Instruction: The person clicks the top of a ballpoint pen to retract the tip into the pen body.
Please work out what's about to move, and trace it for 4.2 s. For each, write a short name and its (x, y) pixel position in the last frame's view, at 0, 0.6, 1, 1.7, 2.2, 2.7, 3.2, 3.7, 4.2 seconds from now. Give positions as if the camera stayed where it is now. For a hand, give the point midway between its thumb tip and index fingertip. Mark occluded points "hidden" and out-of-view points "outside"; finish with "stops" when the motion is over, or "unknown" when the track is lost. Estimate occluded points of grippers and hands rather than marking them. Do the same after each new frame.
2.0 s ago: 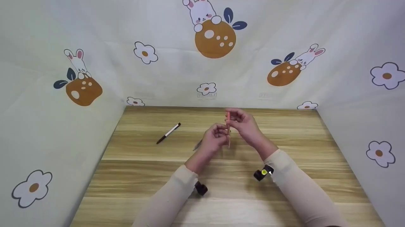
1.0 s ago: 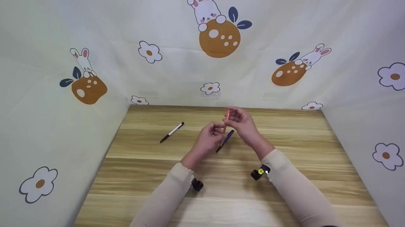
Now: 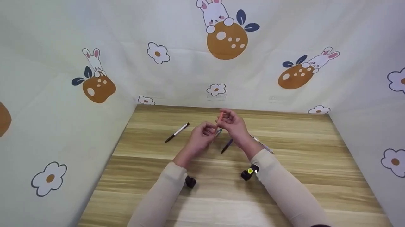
orange ballpoint pen: (217, 126) (207, 128) (202, 127) (194, 129) (191, 132) (187, 133) stops
left hand: (213, 134) (204, 134) (200, 134) (192, 134) (189, 137) (185, 138) stops
right hand: (216, 119) (208, 119) (204, 119) (201, 120) (199, 123) (199, 124) (200, 125) stops

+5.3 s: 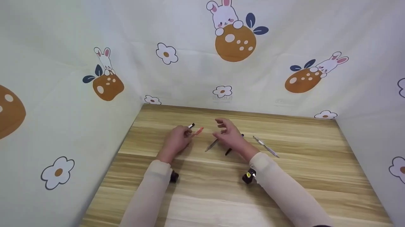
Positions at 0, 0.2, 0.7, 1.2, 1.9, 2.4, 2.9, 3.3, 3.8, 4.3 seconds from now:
light blue ballpoint pen: (213, 144) (213, 144) (213, 144) (213, 144) (218, 140) (217, 139) (219, 139) (219, 139) (222, 136) (225, 132)
left hand: (189, 137) (192, 137) (199, 139) (207, 142) (212, 144) (211, 145) (213, 144) (213, 143) (216, 142) (218, 140)
right hand: (212, 128) (216, 129) (223, 132) (227, 134) (229, 136) (229, 136) (230, 136) (230, 134) (230, 129) (227, 125)

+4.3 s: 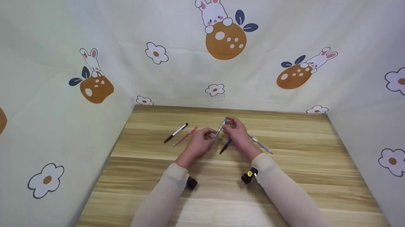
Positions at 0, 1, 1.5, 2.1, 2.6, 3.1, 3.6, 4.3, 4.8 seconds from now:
light blue ballpoint pen: (218, 131) (223, 130) (226, 129) (231, 131) (234, 132) (235, 133) (235, 133) (234, 132) (232, 132)
left hand: (212, 139) (218, 138) (222, 139) (229, 140) (232, 141) (233, 141) (233, 140) (231, 142) (228, 142)
right hand: (221, 124) (222, 121) (224, 120) (227, 120) (230, 121) stops

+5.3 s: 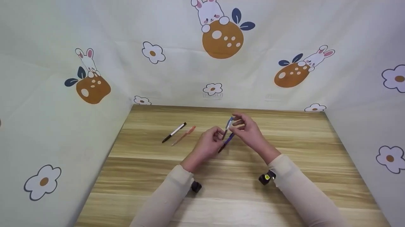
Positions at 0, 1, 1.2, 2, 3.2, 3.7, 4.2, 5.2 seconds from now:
light blue ballpoint pen: (225, 131) (214, 132) (212, 133) (202, 137) (195, 139) (196, 140) stops
left hand: (221, 140) (211, 141) (209, 141) (199, 143) (193, 142) (192, 143) (192, 143) (200, 140)
right hand: (228, 123) (219, 125) (217, 125) (211, 127) (206, 128) (207, 128) (209, 128) (225, 130)

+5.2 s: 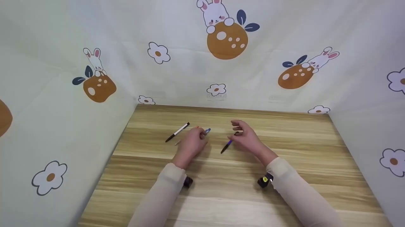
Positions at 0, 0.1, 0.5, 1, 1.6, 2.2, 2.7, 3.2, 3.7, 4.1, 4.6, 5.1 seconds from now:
purple ballpoint pen: (229, 143) (229, 143) (229, 143) (229, 143) (229, 143) (231, 141) (232, 141) (232, 141) (233, 138) (235, 136) (236, 135) (238, 134)
left hand: (203, 139) (206, 140) (214, 140) (220, 142) (225, 145) (225, 146) (225, 147) (225, 147) (226, 145) (229, 143) (230, 142) (232, 142)
right hand: (228, 131) (229, 131) (234, 134) (238, 137) (241, 138) (242, 138) (242, 139) (241, 139) (241, 137) (240, 131) (239, 127) (237, 124)

